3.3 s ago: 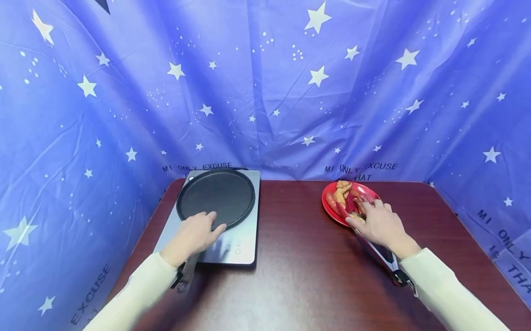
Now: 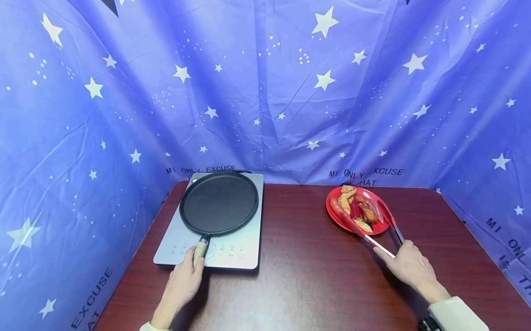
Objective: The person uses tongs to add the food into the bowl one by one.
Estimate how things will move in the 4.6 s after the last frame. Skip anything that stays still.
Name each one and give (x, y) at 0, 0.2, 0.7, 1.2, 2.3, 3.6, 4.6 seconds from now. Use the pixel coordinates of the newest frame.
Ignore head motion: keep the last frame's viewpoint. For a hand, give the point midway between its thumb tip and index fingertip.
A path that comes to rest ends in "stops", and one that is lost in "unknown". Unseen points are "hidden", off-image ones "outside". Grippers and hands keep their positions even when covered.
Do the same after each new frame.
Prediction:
red-tipped metal tongs: (377, 230) (375, 227) (380, 225) (390, 220) (391, 227) (388, 231) (344, 228)
brown chicken drumstick: (368, 212) (368, 212) (368, 212) (368, 212) (369, 212) (365, 209) (326, 201)
right hand: (399, 251) (399, 251) (402, 248) (405, 241) (406, 245) (401, 244) (356, 230)

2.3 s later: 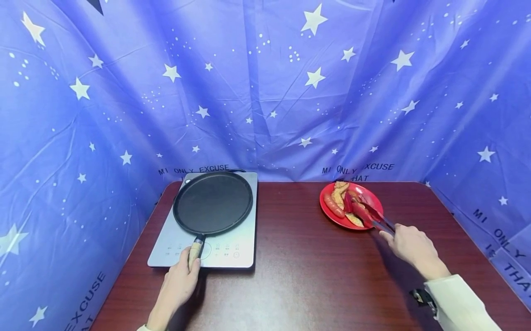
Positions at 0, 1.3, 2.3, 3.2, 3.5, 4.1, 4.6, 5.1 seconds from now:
red-tipped metal tongs: (377, 221) (375, 220) (338, 216) (285, 218) (268, 216) (247, 222) (236, 221) (230, 221)
brown chicken drumstick: (361, 208) (357, 205) (319, 198) (266, 203) (248, 202) (226, 211) (217, 211) (212, 210)
right hand: (397, 238) (393, 238) (349, 225) (297, 231) (281, 231) (260, 236) (251, 234) (247, 233)

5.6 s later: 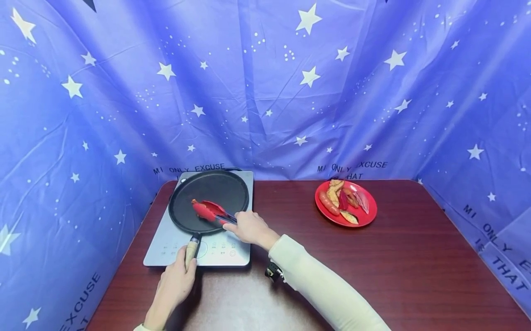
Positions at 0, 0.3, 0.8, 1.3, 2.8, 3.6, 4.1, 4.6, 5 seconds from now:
red-tipped metal tongs: (222, 218) (219, 218) (215, 218) (215, 219) (282, 205) (339, 212) (347, 214) stops
right hand: (237, 229) (234, 229) (230, 229) (229, 227) (298, 218) (354, 223) (365, 229) stops

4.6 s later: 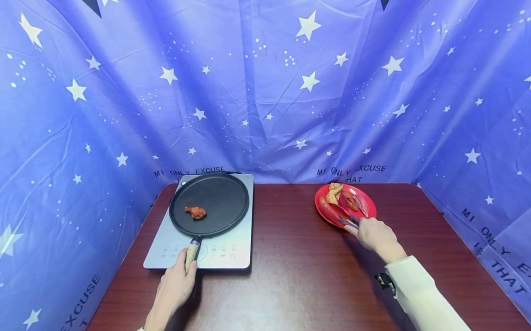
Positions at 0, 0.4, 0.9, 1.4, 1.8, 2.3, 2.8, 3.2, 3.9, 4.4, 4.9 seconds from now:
red-tipped metal tongs: (347, 220) (346, 220) (348, 220) (349, 220) (349, 215) (347, 213) (334, 211) (323, 210) (302, 214) (286, 213) (268, 215)
red sausage: (329, 207) (329, 207) (329, 207) (331, 202) (332, 196) (329, 193) (313, 190) (302, 190) (278, 194) (263, 196) (244, 200)
right hand: (362, 234) (362, 234) (363, 233) (365, 231) (367, 230) (364, 228) (350, 226) (340, 227) (319, 229) (302, 229) (285, 229)

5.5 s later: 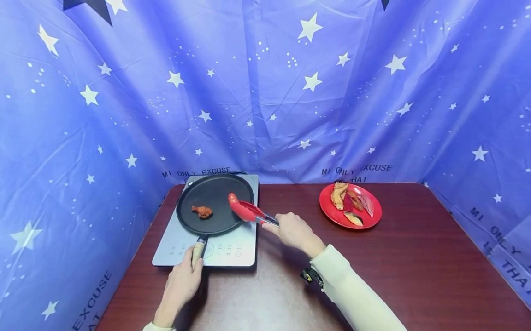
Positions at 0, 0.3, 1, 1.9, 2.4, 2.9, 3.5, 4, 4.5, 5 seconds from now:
red-tipped metal tongs: (262, 218) (258, 217) (252, 215) (244, 215) (240, 215) (236, 213) (234, 212) (231, 212) (231, 208) (250, 205)
red sausage: (238, 204) (235, 204) (229, 205) (222, 206) (219, 206) (217, 204) (214, 203) (212, 203) (209, 207) (209, 207)
right hand: (277, 230) (273, 229) (266, 227) (258, 226) (255, 224) (250, 222) (247, 222) (244, 221) (246, 219) (265, 215)

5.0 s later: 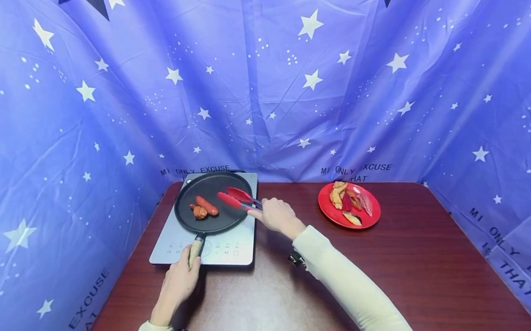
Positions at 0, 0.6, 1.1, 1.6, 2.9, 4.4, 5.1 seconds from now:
red-tipped metal tongs: (248, 204) (269, 205) (289, 209) (317, 210) (367, 221) (375, 225) (372, 224)
right hand: (263, 214) (287, 216) (308, 222) (337, 224) (386, 237) (396, 238) (392, 237)

